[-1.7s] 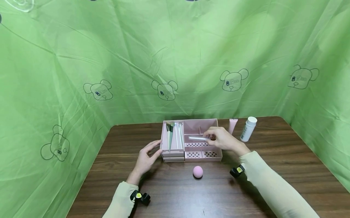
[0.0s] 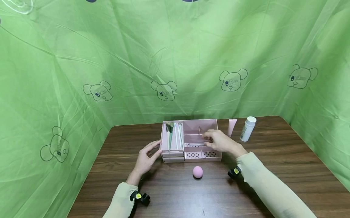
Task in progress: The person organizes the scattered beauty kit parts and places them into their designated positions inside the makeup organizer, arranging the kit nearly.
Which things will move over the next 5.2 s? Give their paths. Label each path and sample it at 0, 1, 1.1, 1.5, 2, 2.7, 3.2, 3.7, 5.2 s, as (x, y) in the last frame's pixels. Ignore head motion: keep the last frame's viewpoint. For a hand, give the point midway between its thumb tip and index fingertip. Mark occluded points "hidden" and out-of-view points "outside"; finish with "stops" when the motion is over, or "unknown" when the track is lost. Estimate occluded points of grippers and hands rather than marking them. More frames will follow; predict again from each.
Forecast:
right hand: (203, 142) (202, 145) (201, 146) (200, 149) (198, 154) (195, 161) (193, 168) (194, 172) (194, 173)

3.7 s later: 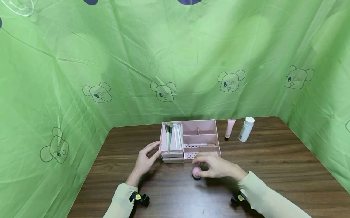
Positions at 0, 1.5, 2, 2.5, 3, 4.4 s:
pink makeup sponge: (197, 172) (196, 171) (195, 166) (193, 159) (191, 150) (191, 141)
right hand: (193, 172) (193, 173) (192, 168) (191, 160) (190, 151) (189, 142)

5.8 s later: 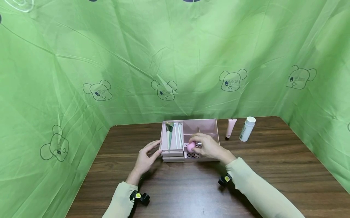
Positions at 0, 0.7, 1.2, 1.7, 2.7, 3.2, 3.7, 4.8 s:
right hand: (190, 147) (191, 152) (191, 151) (198, 137) (224, 116) (228, 117) (230, 119) (232, 121)

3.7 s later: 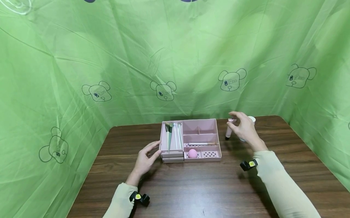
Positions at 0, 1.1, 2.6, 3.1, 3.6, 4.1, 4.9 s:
pink cosmetic tube: (229, 129) (229, 126) (213, 120) (204, 120) (196, 122) (193, 123) (189, 125)
right hand: (229, 119) (231, 121) (214, 114) (204, 115) (197, 117) (193, 118) (189, 121)

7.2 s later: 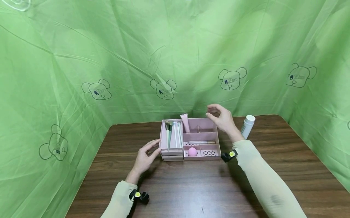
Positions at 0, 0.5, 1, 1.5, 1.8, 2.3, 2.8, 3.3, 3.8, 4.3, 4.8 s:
right hand: (207, 111) (216, 109) (224, 107) (231, 108) (236, 108) (243, 108) (248, 111) (249, 116) (250, 119) (250, 123) (249, 120)

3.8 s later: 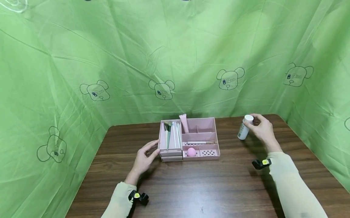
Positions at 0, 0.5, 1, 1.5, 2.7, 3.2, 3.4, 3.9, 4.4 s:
white bottle: (245, 127) (244, 127) (243, 125) (235, 117) (210, 115) (208, 119) (208, 120) (205, 124) (206, 125)
right hand: (248, 119) (248, 122) (247, 119) (239, 110) (209, 109) (208, 115) (207, 116) (204, 122) (205, 122)

